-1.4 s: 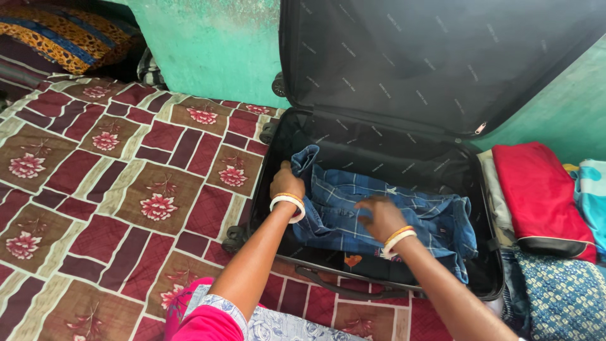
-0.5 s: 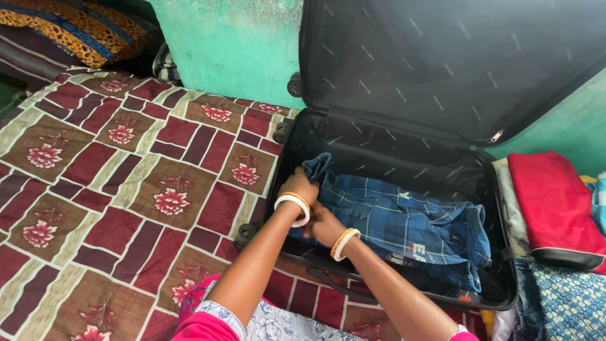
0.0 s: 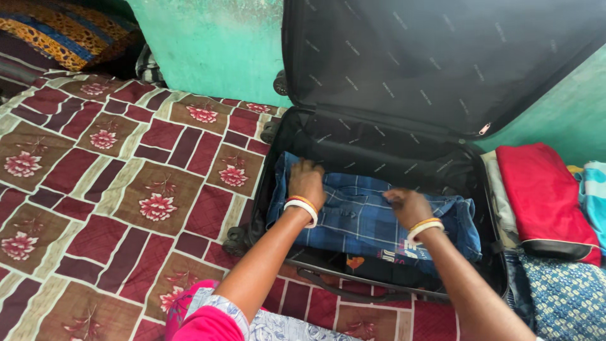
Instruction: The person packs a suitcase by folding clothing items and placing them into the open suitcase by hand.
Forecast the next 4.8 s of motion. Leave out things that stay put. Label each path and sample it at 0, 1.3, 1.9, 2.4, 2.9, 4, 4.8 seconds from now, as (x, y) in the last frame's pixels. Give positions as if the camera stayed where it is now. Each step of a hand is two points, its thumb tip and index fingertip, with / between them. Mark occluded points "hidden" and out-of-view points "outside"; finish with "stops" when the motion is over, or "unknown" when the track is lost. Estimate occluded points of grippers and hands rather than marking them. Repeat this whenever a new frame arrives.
blue plaid shirt: (369, 216) (372, 221) (373, 217) (368, 214) (368, 208) (368, 203) (368, 214)
left hand: (316, 185)/(318, 167) (330, 220)/(330, 198) (333, 198)/(333, 192) (331, 187)/(330, 174) (320, 152)/(320, 141) (309, 133)/(305, 127) (301, 154)/(310, 153)
right hand: (394, 204)/(383, 195) (408, 242)/(404, 226) (403, 208)/(402, 194) (402, 198)/(401, 188) (414, 167)/(415, 161) (419, 173)/(417, 169) (425, 189)/(423, 178)

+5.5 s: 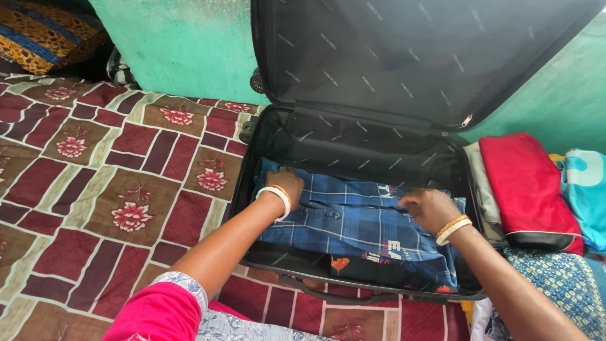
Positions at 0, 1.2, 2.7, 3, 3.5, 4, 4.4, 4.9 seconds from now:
blue plaid shirt: (358, 218) (359, 216) (367, 219) (368, 219) (367, 217) (363, 214) (372, 220) (370, 217)
left hand: (291, 193)/(293, 184) (316, 242)/(324, 228) (296, 226)/(302, 206) (301, 217)/(312, 189) (289, 228)/(302, 187) (285, 200)/(281, 173) (289, 179)/(281, 158) (281, 165)/(276, 160)
right hand: (414, 206)/(404, 202) (399, 275)/(386, 249) (430, 240)/(429, 234) (434, 239)/(436, 224) (393, 214)/(396, 209) (383, 198)/(380, 182) (308, 205)/(303, 192) (300, 200)/(299, 194)

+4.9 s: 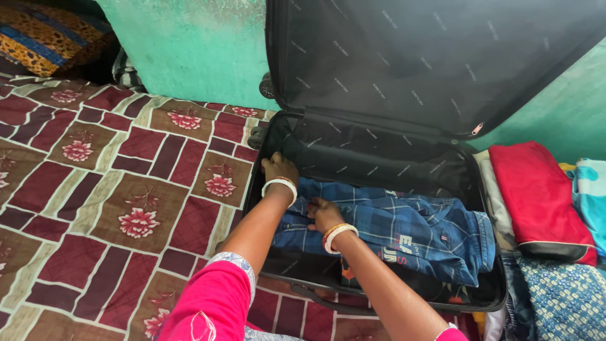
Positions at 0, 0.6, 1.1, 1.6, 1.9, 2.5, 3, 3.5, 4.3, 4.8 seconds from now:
blue plaid shirt: (381, 225) (380, 227) (392, 229) (402, 229) (404, 227) (408, 231) (406, 230) (409, 232) (423, 224) (424, 230)
left hand: (291, 171)/(286, 166) (313, 179)/(308, 181) (324, 177)/(320, 182) (336, 209)/(318, 204) (352, 225)/(326, 209) (359, 235)/(316, 187) (344, 262)/(324, 189) (340, 221)/(340, 221) (376, 218)/(362, 207) (395, 215)/(386, 210)
right hand: (310, 207)/(308, 201) (313, 189)/(314, 192) (322, 212)/(323, 197) (352, 202)/(346, 193) (372, 216)/(368, 202) (377, 196)/(377, 178) (356, 218)/(360, 193) (340, 197)/(361, 190) (424, 200)/(414, 196) (429, 218)/(447, 214)

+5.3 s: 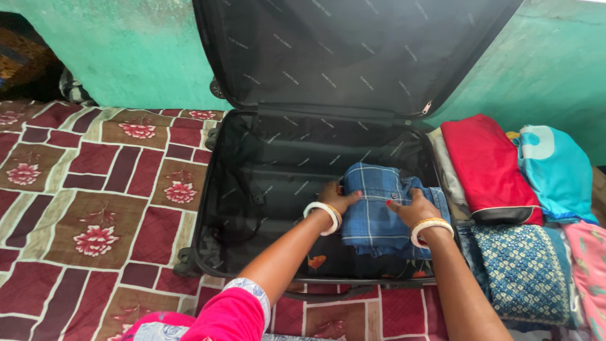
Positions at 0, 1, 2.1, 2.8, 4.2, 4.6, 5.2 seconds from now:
blue plaid shirt: (386, 210) (384, 211) (391, 212) (395, 212) (410, 198) (410, 196) (414, 202)
left hand: (361, 197)/(341, 185) (348, 175)/(333, 168) (368, 205)/(341, 195) (379, 233)/(346, 202) (408, 206)/(399, 199) (436, 247)/(433, 220) (381, 196)/(332, 175)
right hand: (389, 203)/(416, 189) (398, 223)/(409, 189) (411, 201)/(426, 193) (389, 197)/(402, 174) (433, 180)/(415, 192) (456, 206)/(431, 194) (455, 211)/(428, 194)

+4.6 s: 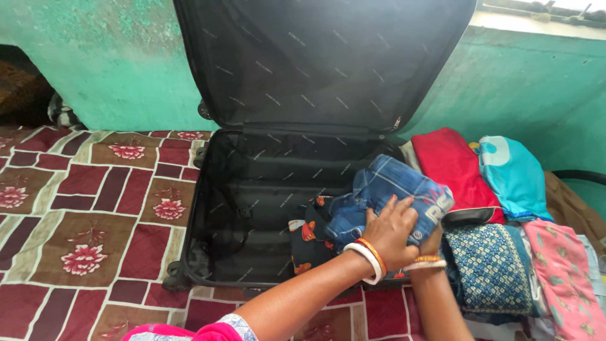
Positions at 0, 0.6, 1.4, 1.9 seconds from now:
blue plaid shirt: (390, 201) (394, 206) (365, 213) (376, 200)
left hand: (413, 246)/(410, 221) (362, 201)/(317, 184) (334, 183)/(329, 178) (322, 176)/(338, 190)
right hand: (434, 208)/(411, 198) (433, 213)/(408, 198) (409, 199)/(392, 198) (411, 195)/(406, 186)

